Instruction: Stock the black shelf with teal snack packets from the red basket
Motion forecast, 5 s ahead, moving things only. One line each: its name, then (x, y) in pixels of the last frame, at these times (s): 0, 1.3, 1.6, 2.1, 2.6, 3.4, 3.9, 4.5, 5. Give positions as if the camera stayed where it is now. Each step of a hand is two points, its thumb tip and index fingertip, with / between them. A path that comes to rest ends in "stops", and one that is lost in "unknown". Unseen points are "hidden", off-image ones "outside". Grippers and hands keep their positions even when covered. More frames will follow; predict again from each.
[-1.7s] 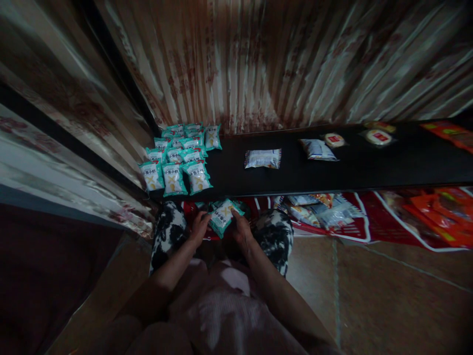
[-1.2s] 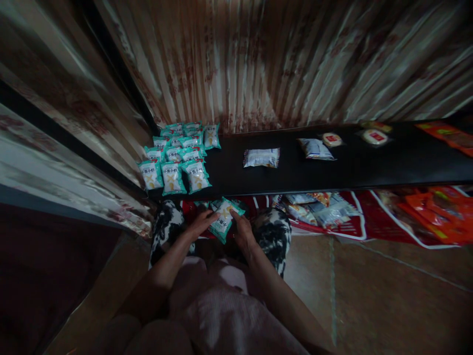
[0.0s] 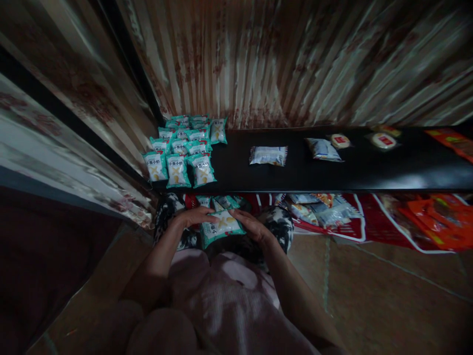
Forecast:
teal snack packet: (221, 226) (227, 200) (229, 201) (235, 198) (232, 200) (224, 202) (220, 204) (215, 206) (223, 204)
left hand: (218, 222)/(219, 219) (216, 198)/(215, 198) (220, 197)/(218, 198) (223, 196)/(219, 196) (224, 201)/(224, 200) (219, 194)/(221, 194) unknown
right hand: (231, 212)/(227, 212) (238, 202)/(236, 203) (244, 203)/(241, 202) (242, 208)/(247, 201) (237, 215)/(240, 203) (234, 230)/(225, 213) (237, 220)/(228, 210) (228, 215)/(223, 207) (223, 215)/(228, 205)

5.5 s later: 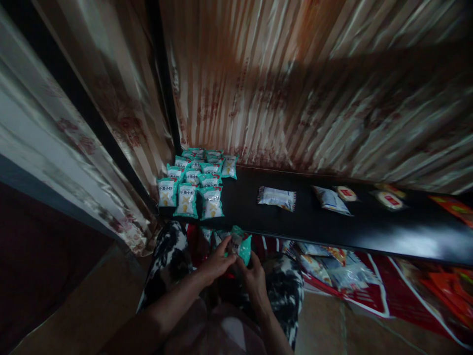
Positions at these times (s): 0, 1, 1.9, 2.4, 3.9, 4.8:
teal snack packet: (239, 246) (235, 238) (240, 219) (243, 204) (238, 181) (233, 176)
left hand: (238, 257)/(233, 236) (233, 243)/(228, 235) (236, 228)/(229, 217) (239, 218)/(234, 206) (239, 194)/(235, 187) (235, 182)/(233, 180)
right hand: (237, 256)/(240, 249) (243, 249)/(239, 243) (249, 227)/(245, 223) (251, 214)/(248, 211) (241, 188)/(239, 188) (236, 183)/(238, 177)

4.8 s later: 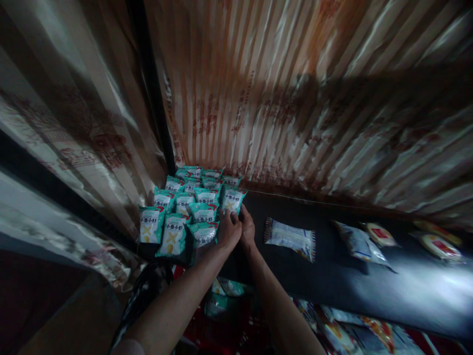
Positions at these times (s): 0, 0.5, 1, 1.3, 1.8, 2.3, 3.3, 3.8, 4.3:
left hand: (234, 214)/(232, 210) (235, 213)/(234, 210) (234, 214)/(232, 211) (233, 215)/(231, 211) (238, 220)/(232, 214) (244, 258)/(248, 250) (219, 309)/(221, 315) unknown

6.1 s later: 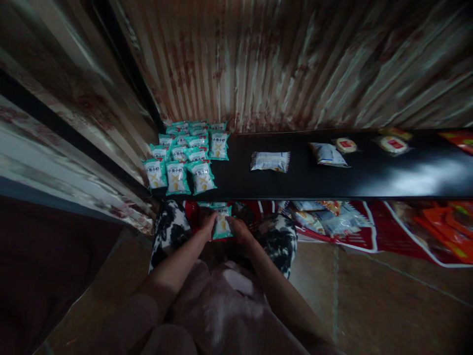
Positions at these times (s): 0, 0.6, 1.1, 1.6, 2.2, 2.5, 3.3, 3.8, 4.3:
teal snack packet: (222, 223) (227, 224) (230, 220) (233, 217) (237, 209) (238, 209) (240, 204) (233, 205) (229, 205)
left hand: (218, 211)/(220, 214) (228, 210)/(225, 211) (224, 204)/(226, 208) (226, 202)/(229, 207) (232, 209)/(229, 198) (231, 209)/(232, 200) (234, 200)/(236, 200) (237, 202)/(235, 200) (232, 202)/(230, 201)

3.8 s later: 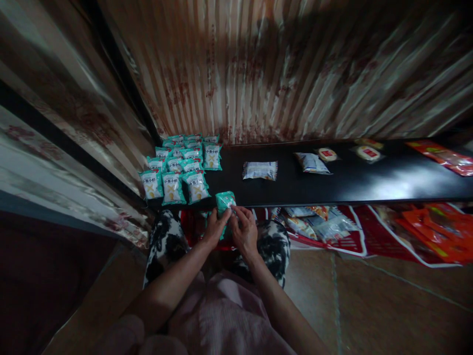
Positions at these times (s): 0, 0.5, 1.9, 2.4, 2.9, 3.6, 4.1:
teal snack packet: (225, 212) (222, 212) (223, 213) (226, 213) (231, 209) (237, 209) (235, 210)
right hand: (233, 215)/(230, 207) (235, 214)/(232, 207) (236, 212)/(233, 209) (237, 217)/(238, 209) (241, 216)/(239, 210) (238, 219)/(243, 209) (242, 218)/(241, 209)

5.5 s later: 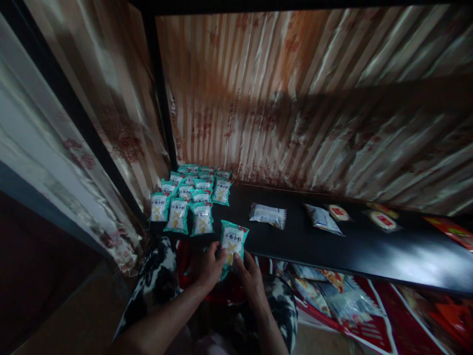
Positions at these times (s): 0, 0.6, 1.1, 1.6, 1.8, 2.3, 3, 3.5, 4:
teal snack packet: (233, 243) (237, 232) (238, 220) (235, 212) (233, 209) (228, 202) (223, 197) stops
left hand: (226, 250)/(223, 243) (229, 240)/(226, 233) (231, 239)/(232, 227) (233, 234)/(232, 222) (233, 230)/(233, 220) (229, 216)/(227, 210) (228, 213)/(224, 206) stops
right hand: (237, 254)/(235, 248) (241, 241)/(241, 237) (241, 228)/(241, 226) (238, 221)/(238, 220) (236, 217)/(236, 217) (230, 210)/(230, 208) (226, 207)/(226, 203) stops

